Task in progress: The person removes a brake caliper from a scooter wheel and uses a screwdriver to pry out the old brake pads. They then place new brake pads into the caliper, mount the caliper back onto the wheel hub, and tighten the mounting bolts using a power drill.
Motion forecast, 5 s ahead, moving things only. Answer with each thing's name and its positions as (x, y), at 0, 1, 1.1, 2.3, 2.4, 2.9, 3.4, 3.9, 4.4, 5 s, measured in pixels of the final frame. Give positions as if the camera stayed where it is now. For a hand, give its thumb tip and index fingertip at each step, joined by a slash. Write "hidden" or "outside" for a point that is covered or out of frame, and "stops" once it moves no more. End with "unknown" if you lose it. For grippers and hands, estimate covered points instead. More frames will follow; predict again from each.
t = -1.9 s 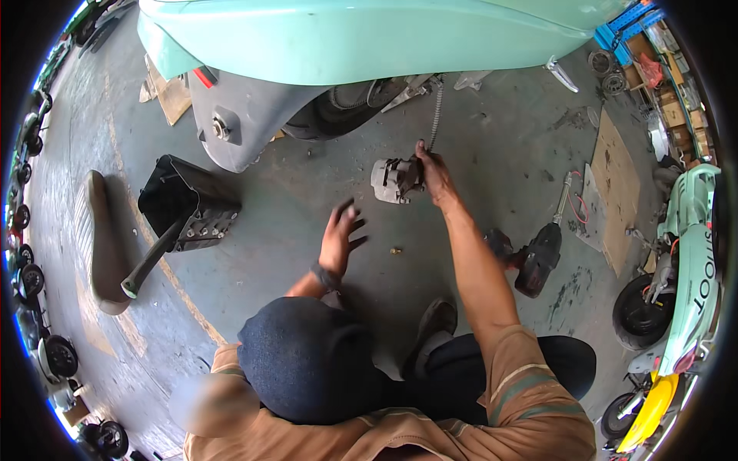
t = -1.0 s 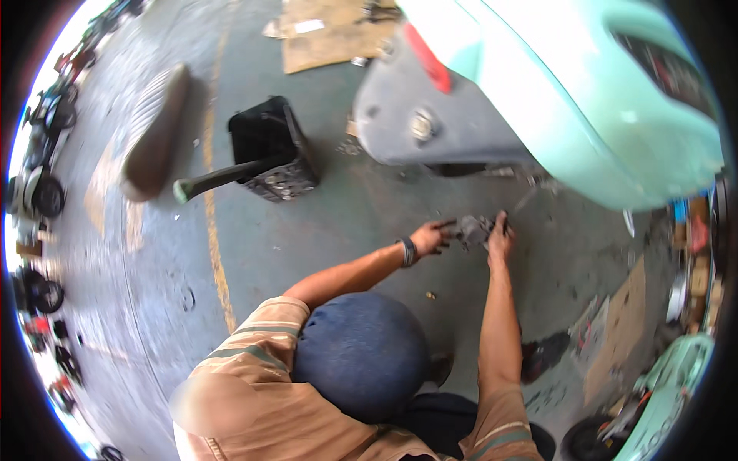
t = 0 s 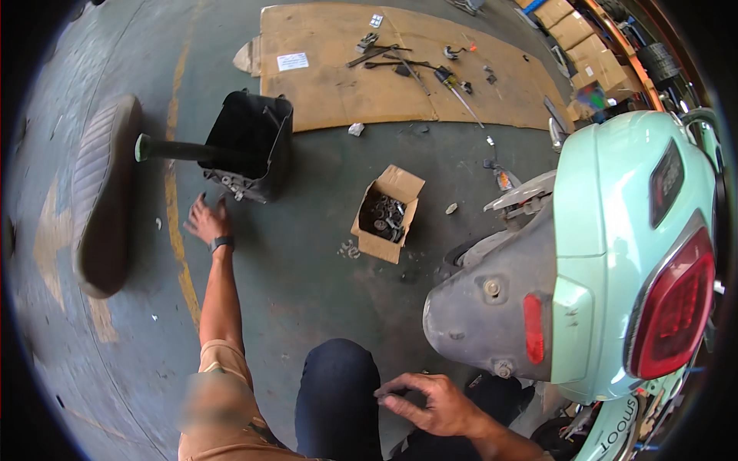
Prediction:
long screwdriver with black and yellow handle: (453, 89) (453, 89) (453, 89) (458, 56) (454, 61) (379, 50) (376, 46) (361, 97) (356, 335) (490, 378)
small rectangular metal clamp tool: (368, 41) (368, 41) (368, 41) (368, 41) (368, 41) (368, 41) (367, 47) (350, 88) (324, 293) (481, 360)
left hand: (223, 199)/(201, 197) (218, 244)/(196, 232) (219, 244)/(196, 232) (228, 223)/(203, 215) (228, 221)/(203, 213) (219, 227)/(199, 226) (225, 244)/(202, 231) (228, 228)/(203, 219) (212, 193)/(193, 191) (357, 297)/(359, 290)
right hand: (384, 402)/(383, 391) (452, 125)/(461, 118) (453, 121)/(462, 114) (438, 40)/(443, 47) (435, 38)/(444, 45) (359, 49)/(379, 63) (362, 55)/(378, 62) (341, 106)/(360, 119) (329, 327)/(350, 313) (469, 374)/(475, 374)

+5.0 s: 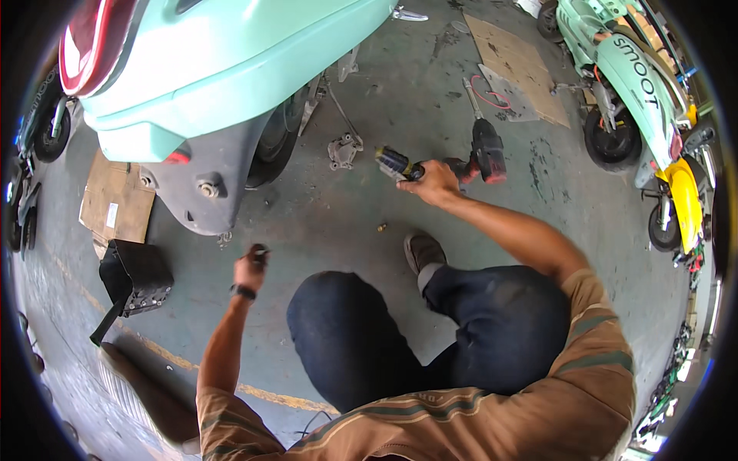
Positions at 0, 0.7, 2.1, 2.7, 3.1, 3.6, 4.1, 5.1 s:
grey metal brake caliper: (343, 151) (343, 151) (343, 151) (343, 151) (343, 151) (343, 151) (343, 151) (368, 165)
long screwdriver with black and yellow handle: (409, 171) (418, 161) (398, 191) (400, 188) (398, 187) (395, 188) (401, 188) (397, 168)
small rectangular metal clamp tool: (389, 168) (410, 146) stops
left hand: (265, 254)/(262, 249) (328, 242)/(318, 237) (339, 50)/(316, 54) (349, 42)/(330, 46) (350, 45)/(332, 48) (345, 53)/(324, 53) (336, 112)/(323, 103) (349, 149)/(371, 153)
right hand: (402, 189)/(416, 182) (404, 165)/(424, 161) (394, 205)/(401, 187) (396, 201)/(403, 184) (397, 203)/(402, 185) (394, 203)/(399, 186) (396, 196)/(403, 186) (374, 168)/(381, 163)

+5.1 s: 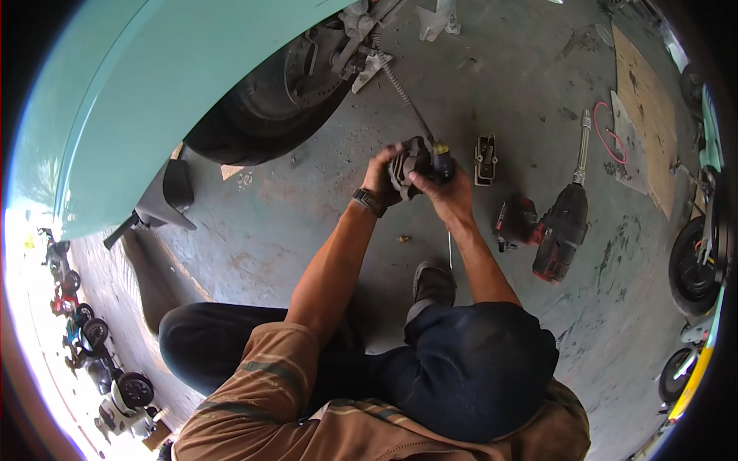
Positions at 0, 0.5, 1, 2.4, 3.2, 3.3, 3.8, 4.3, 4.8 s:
grey metal brake caliper: (411, 167) (413, 181) (418, 188) (438, 171) (433, 169) (427, 169) (433, 167) (431, 170) (416, 169)
long screwdriver with black and yellow handle: (445, 184) (461, 194) (526, 232) (497, 302) (477, 294) (473, 289) (453, 295) (470, 292) (455, 276)
left hand: (393, 138)/(424, 150) (408, 151)/(433, 153) (413, 162)/(446, 157) (434, 156)/(440, 145) (430, 155)/(430, 141) (424, 155)/(426, 143) (414, 146)/(423, 141) (409, 146)/(422, 140) (406, 147)/(412, 144)
right hand: (414, 176)/(431, 168) (441, 173)/(447, 175) (531, 248)/(541, 222) (506, 345)/(534, 330) (474, 332)/(499, 307) (475, 329)/(498, 304) (441, 339)/(469, 303) (463, 329)/(488, 297) (455, 308)/(476, 281)

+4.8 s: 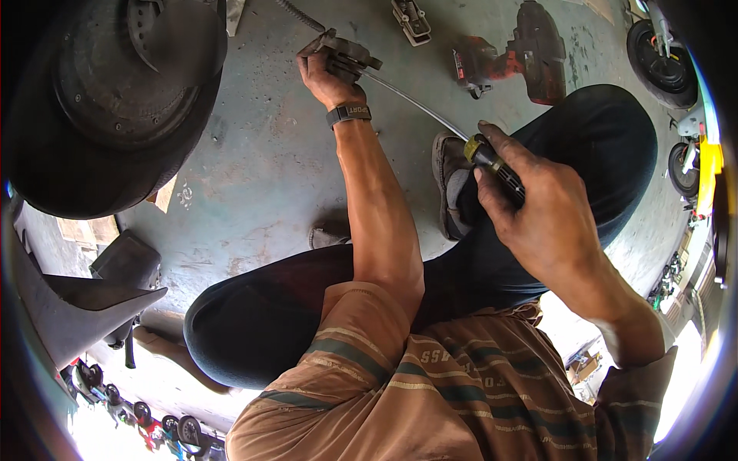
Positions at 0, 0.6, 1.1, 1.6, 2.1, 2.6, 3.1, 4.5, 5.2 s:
grey metal brake caliper: (345, 56) (328, 61) (333, 61) (340, 61) (334, 67) (328, 69) (339, 66) (356, 61) (358, 59)
long screwdriver with black and yellow handle: (466, 141) (424, 155) (446, 116) (465, 107) (465, 92) (452, 88) (484, 147) (502, 158) (460, 162)
left hand: (317, 47)/(321, 40) (294, 58)/(298, 51) (300, 56)/(308, 47) (305, 51)/(325, 37) (303, 60)/(328, 35) (293, 68)/(315, 38) (304, 62)/(326, 34) (321, 56)/(339, 31) (320, 51)/(344, 32)
right hand: (489, 176)/(491, 135) (437, 191)/(444, 142) (467, 146)/(470, 112) (488, 140)/(502, 107) (529, 119)/(505, 81) (490, 120)/(493, 90) (507, 182)/(519, 144) (516, 188)/(521, 142) (480, 207)/(472, 154)

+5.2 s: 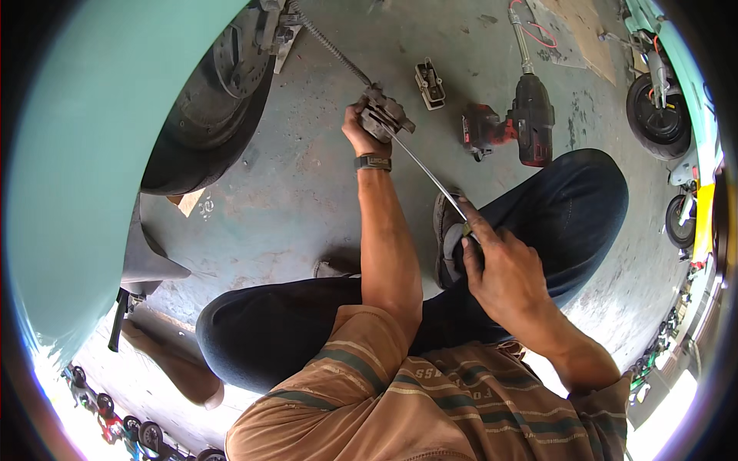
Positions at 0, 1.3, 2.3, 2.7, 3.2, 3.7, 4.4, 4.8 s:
grey metal brake caliper: (384, 115) (388, 111) (385, 107) (384, 106) (390, 106) (394, 106) (407, 97) (389, 107)
long screwdriver with black and yellow handle: (458, 211) (445, 215) (460, 208) (461, 204) (460, 210) (456, 220) (449, 229) (485, 215)
left hand: (354, 103)/(376, 89) (364, 94)/(383, 86) (353, 94)/(374, 86) (353, 95)/(376, 83) (360, 93)/(381, 81) (364, 98)/(376, 83) (373, 88)/(386, 76) (356, 93)/(373, 84)
right hand: (471, 249)/(469, 205) (448, 237)/(448, 217) (463, 222)/(459, 212) (464, 225)/(469, 209) (451, 244)/(468, 250) (447, 265)/(464, 269) (437, 271)/(445, 272) (491, 246)/(500, 259)

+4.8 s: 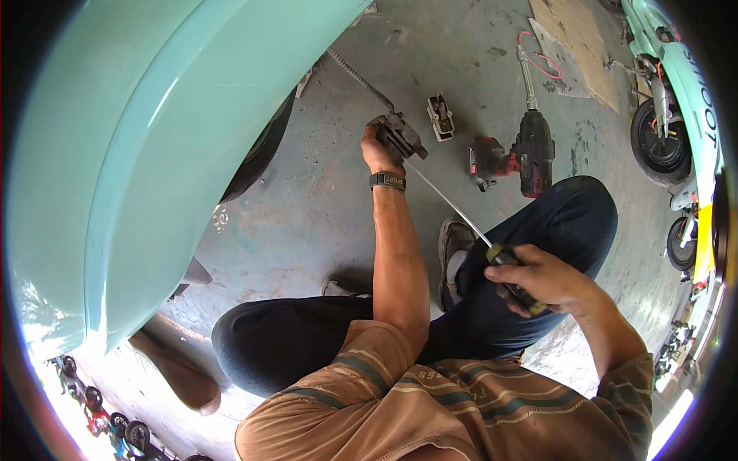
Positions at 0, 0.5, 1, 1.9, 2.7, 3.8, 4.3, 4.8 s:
grey metal brake caliper: (400, 137) (407, 139) (426, 141) (427, 125) (304, 146) (243, 81) (234, 72) (263, 80)
long screwdriver with black and yellow handle: (485, 242) (577, 211) (552, 214) (516, 218) stops
left hand: (370, 123)/(386, 115) (396, 136)/(400, 115) (406, 133)/(425, 110) (391, 120)/(443, 93) (239, 150)/(290, 118) (248, 104)/(213, 94) (235, 109)/(203, 95) (268, 113)/(212, 85)
right hand: (489, 270)/(497, 283) (586, 256)/(585, 249) (587, 227)/(584, 223) (550, 175)/(550, 127) (343, 173)/(335, 107) (250, 149)/(261, 106) (335, 154)/(337, 131) (428, 130)/(454, 117)

